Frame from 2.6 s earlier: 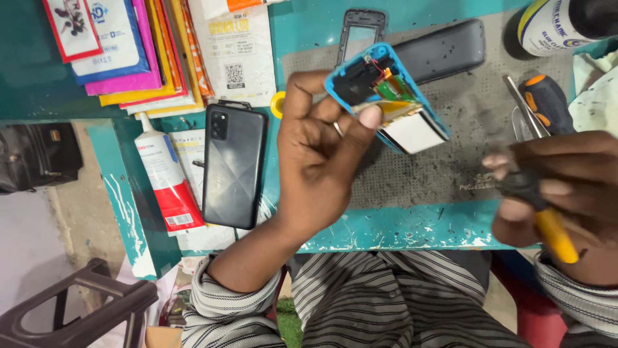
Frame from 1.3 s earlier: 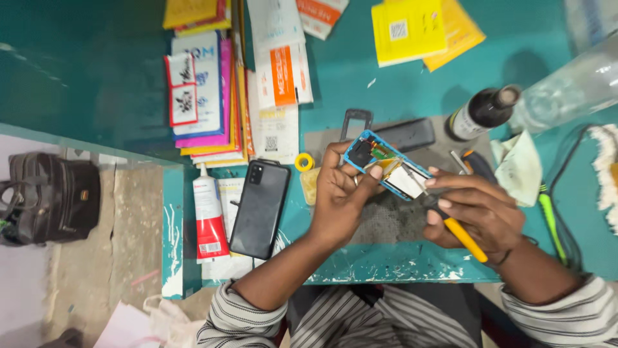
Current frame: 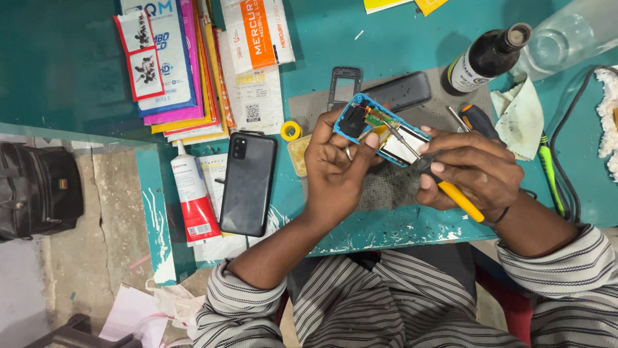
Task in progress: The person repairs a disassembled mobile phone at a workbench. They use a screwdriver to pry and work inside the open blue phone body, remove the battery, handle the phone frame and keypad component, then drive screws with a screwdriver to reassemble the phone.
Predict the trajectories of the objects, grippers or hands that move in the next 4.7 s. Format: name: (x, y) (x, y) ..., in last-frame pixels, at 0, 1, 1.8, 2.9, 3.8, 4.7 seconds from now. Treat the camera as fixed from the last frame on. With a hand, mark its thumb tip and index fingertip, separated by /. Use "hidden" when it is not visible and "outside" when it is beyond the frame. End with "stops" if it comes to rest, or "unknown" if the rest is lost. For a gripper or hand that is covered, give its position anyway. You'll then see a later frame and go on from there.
yellow-handled screwdriver-like tool: (433, 171) (429, 173) (498, 150) (502, 129) (482, 164) (446, 186)
left hand: (374, 136)/(362, 111) (372, 141)/(360, 113) (368, 142)/(354, 115) (372, 151)/(356, 120) (374, 150)/(362, 121) (379, 152)/(366, 127)
right hand: (419, 170)/(436, 164) (415, 171)/(434, 167) (504, 152)/(502, 139) (529, 134)/(510, 126) (477, 178)/(498, 157) (431, 193)/(451, 188)

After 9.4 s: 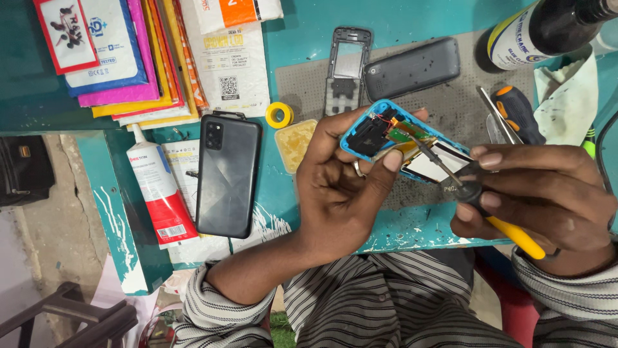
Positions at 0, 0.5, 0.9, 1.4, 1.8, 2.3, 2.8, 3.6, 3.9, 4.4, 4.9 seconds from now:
right hand: (453, 200)/(482, 204) (450, 204)/(476, 206) (448, 203)/(478, 207) (450, 202)/(482, 204) (446, 202)/(481, 204) (451, 201)/(482, 202) (452, 199)/(483, 206) (450, 203)/(479, 198) (447, 195)/(474, 191) stops

